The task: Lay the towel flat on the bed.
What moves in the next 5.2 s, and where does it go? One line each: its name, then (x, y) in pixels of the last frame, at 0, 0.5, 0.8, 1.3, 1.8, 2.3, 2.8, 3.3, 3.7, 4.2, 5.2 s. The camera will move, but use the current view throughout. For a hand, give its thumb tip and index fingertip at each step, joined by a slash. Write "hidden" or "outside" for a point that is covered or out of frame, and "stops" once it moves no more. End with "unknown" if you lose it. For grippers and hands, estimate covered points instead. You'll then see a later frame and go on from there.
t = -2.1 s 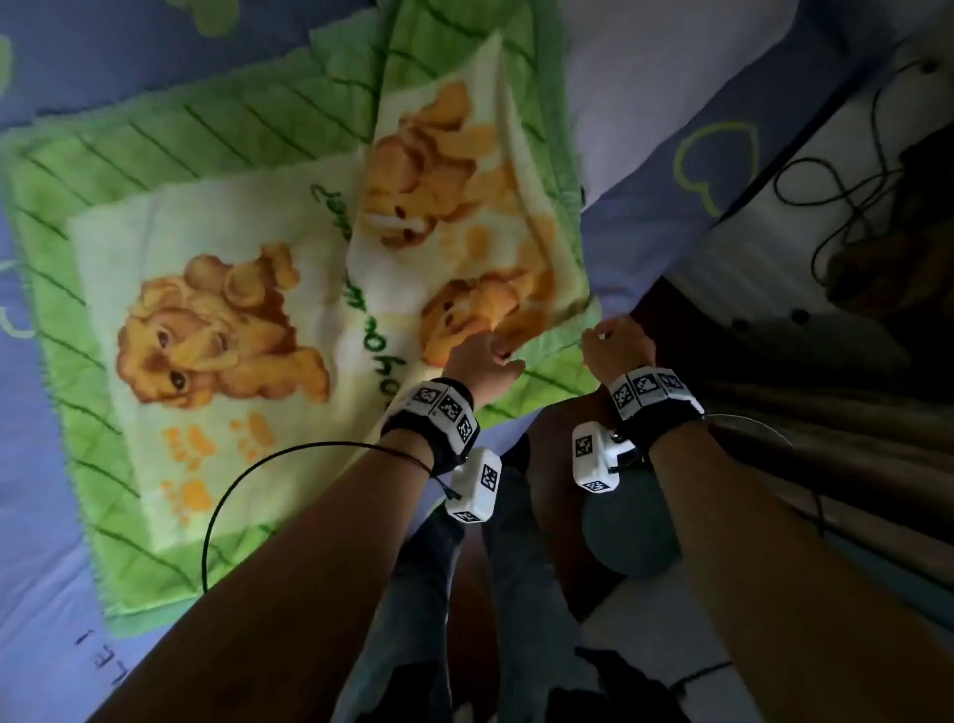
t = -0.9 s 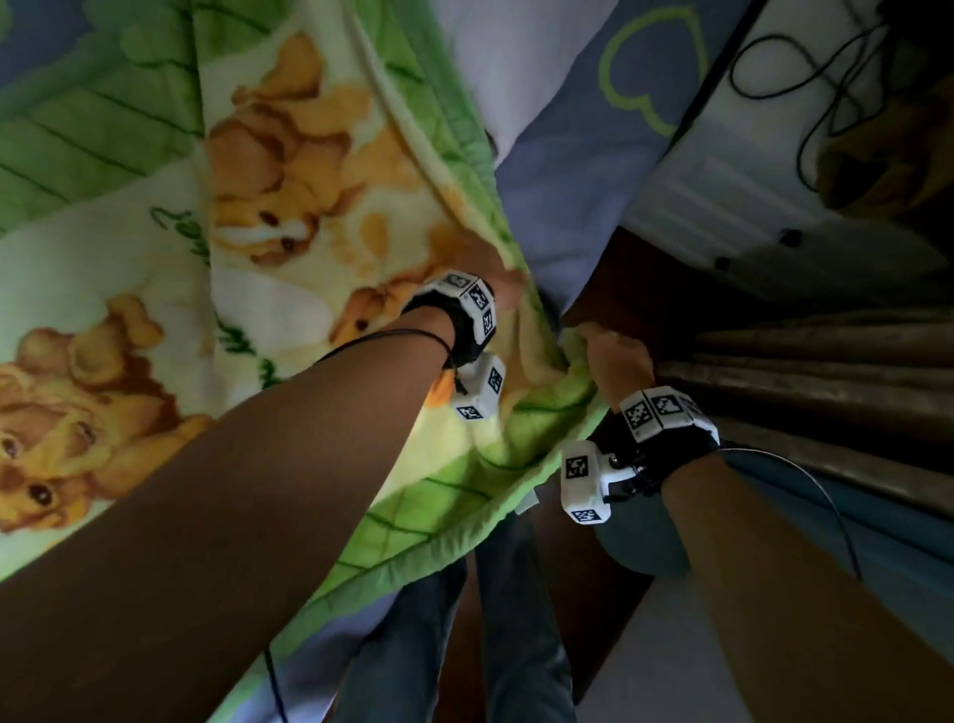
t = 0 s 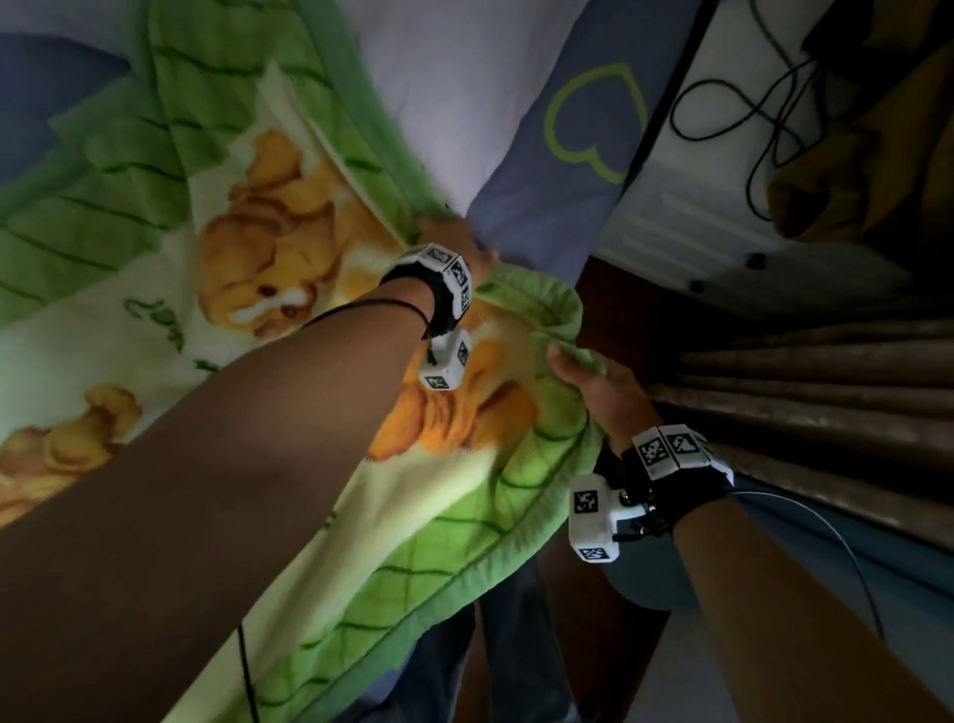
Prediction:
green towel with puppy print: (253, 321) (226, 313) (172, 368) (31, 500) outside outside outside outside outside outside outside
left hand: (492, 242)/(479, 245) (471, 157)/(478, 144) (496, 245)/(461, 235) (382, 492)/(340, 497) (46, 681)/(67, 637) outside outside outside outside outside outside
right hand: (542, 352)/(543, 364) (543, 360)/(551, 374) (516, 426)/(517, 414) (387, 608)/(370, 543) outside outside outside outside/(26, 685) outside outside outside

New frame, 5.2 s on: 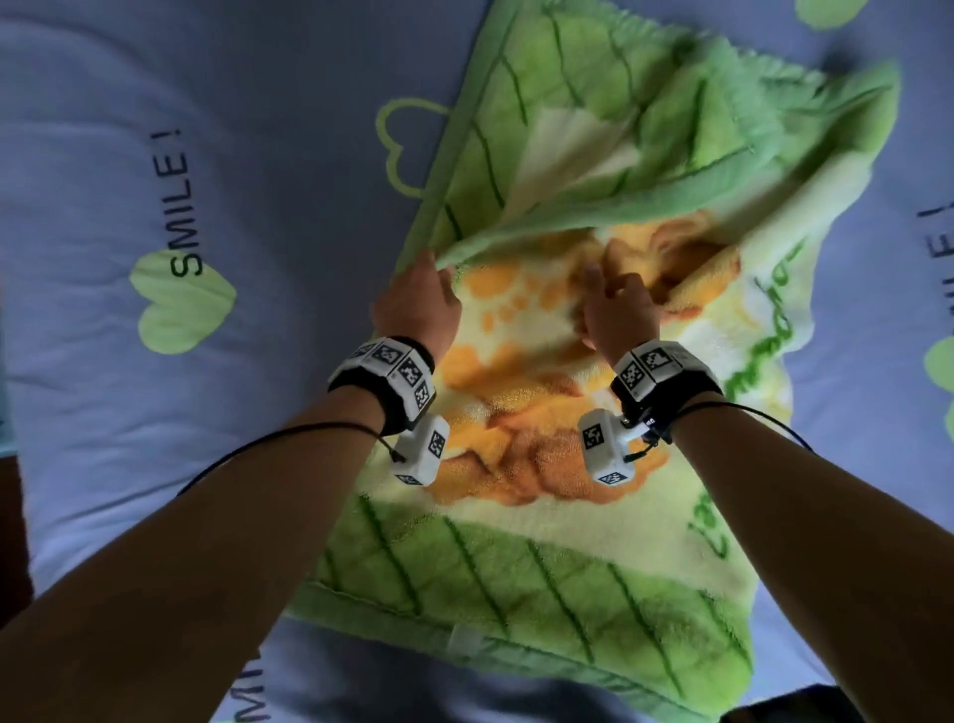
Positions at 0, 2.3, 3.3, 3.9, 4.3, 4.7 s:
green towel with puppy print: (566, 350) (580, 304) (600, 318) (599, 315) (600, 332) (602, 348)
left hand: (439, 269)/(432, 263) (532, 80)/(495, 21) (555, 81)/(475, 79) (550, 117)/(481, 92) (481, 295)/(424, 267) (408, 452)/(333, 440)
right hand: (589, 259)/(595, 289) (725, 85)/(768, 70) (783, 141)/(868, 143) (766, 171)/(841, 162) (715, 332)/(791, 341) (675, 531)/(765, 571)

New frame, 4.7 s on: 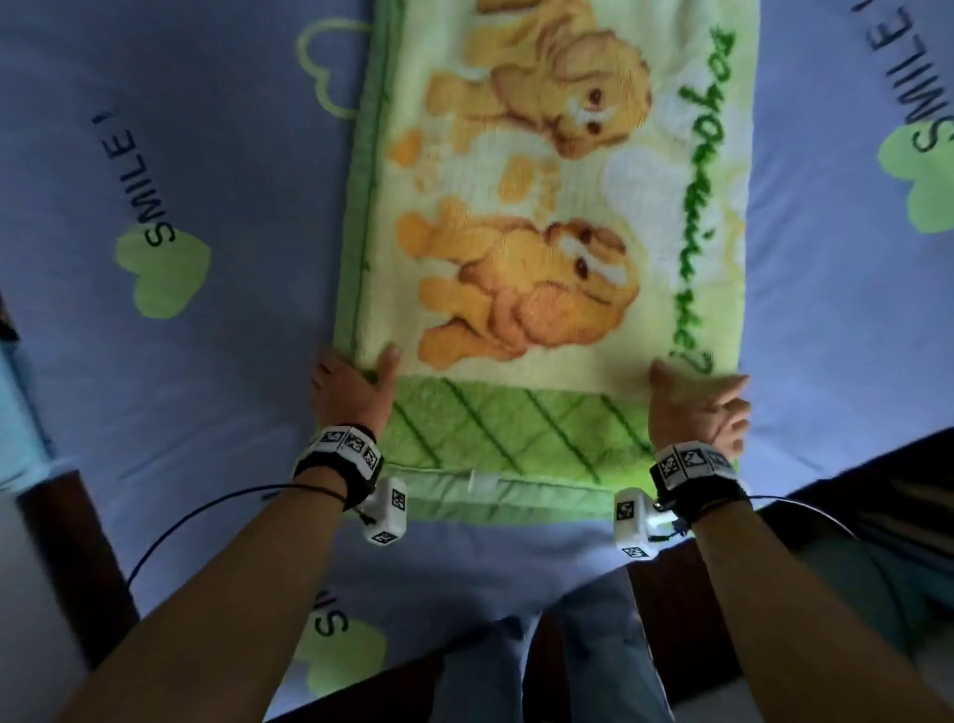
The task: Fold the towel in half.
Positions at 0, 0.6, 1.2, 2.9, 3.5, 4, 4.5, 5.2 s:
green towel with puppy print: (552, 209) (544, 246) (545, 258) outside (696, 650) (676, 365) (623, 249) (585, 272)
left hand: (396, 350)/(329, 359) (336, 447)/(318, 451) (374, 460)/(349, 461) outside (116, 633)/(181, 551) (230, 258)/(251, 253) (401, 93)/(391, 190) (467, 162)/(405, 184)
right hand: (656, 367)/(746, 385) (687, 448)/(740, 479) (697, 457)/(732, 486) outside outside outside outside/(934, 198) (731, 158)/(783, 182)

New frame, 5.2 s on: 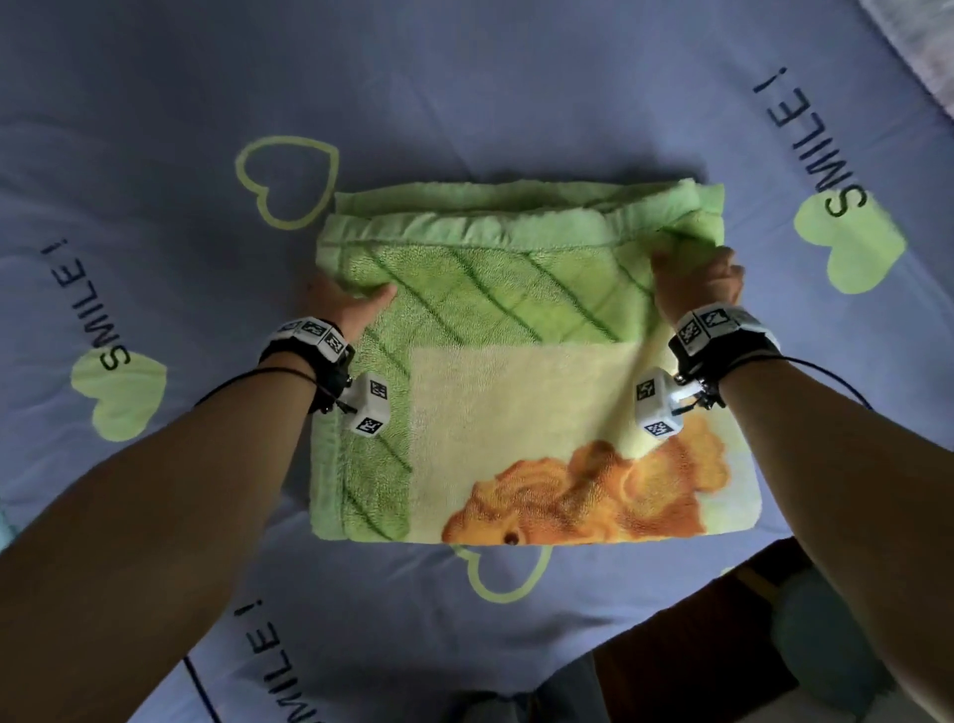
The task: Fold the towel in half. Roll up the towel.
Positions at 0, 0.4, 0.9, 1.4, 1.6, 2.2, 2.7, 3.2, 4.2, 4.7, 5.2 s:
green towel with puppy print: (529, 365) (536, 340) (536, 338) (528, 346) (537, 348) (541, 358) (592, 381) (618, 369) (678, 344) (674, 348) (674, 357)
left hand: (401, 279)/(350, 291) (345, 228)/(309, 225) (340, 209)/(295, 198) (379, 365)/(360, 392) (385, 375)/(364, 416) (400, 389)/(354, 381) (490, 384)/(503, 395) (577, 260)/(469, 268) (650, 314)/(621, 232) (714, 330)/(817, 238) (682, 335)/(775, 304)
right hand: (653, 251)/(707, 263) (728, 188)/(768, 200) (723, 200)/(755, 209) (696, 381)/(728, 422) (720, 388)/(754, 430) (677, 418)/(726, 402) (497, 468)/(535, 390) (554, 472)/(572, 420) (747, 473)/(776, 452) (719, 424)/(739, 426) (723, 437)/(724, 411)

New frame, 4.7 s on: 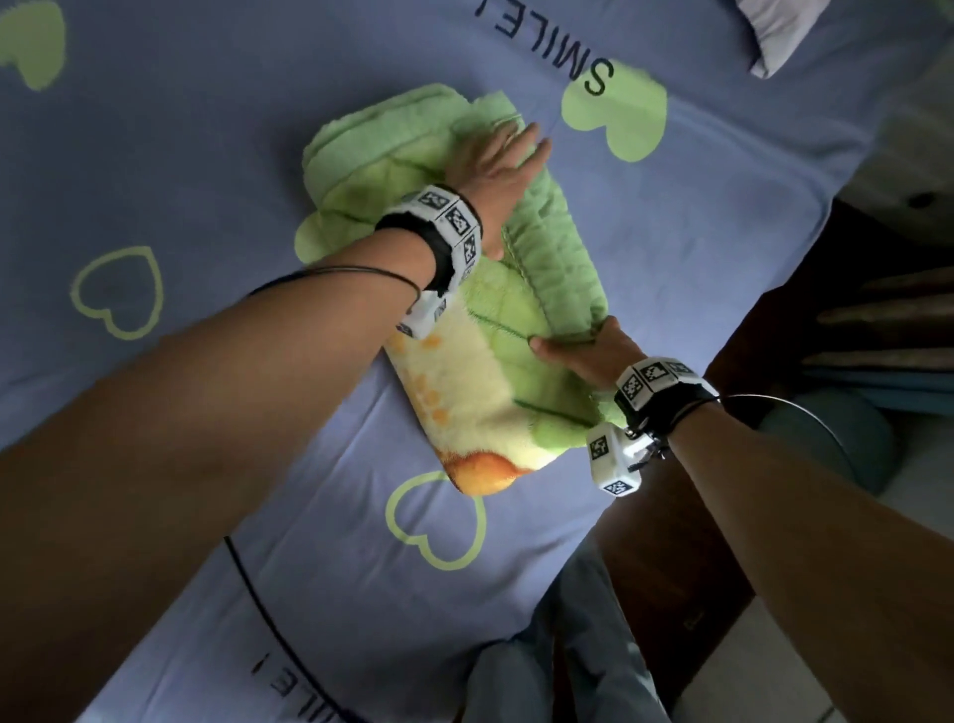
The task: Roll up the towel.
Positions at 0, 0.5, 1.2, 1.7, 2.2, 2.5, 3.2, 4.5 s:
green towel with puppy print: (477, 291) (476, 299) (697, 365) outside outside outside outside outside
left hand: (499, 260)/(539, 139) (477, 276)/(556, 208) (598, 427)/(618, 248) outside/(412, 598) outside outside outside outside
right hand: (530, 341)/(585, 327) (529, 352)/(545, 325) (868, 379)/(822, 263) outside unknown

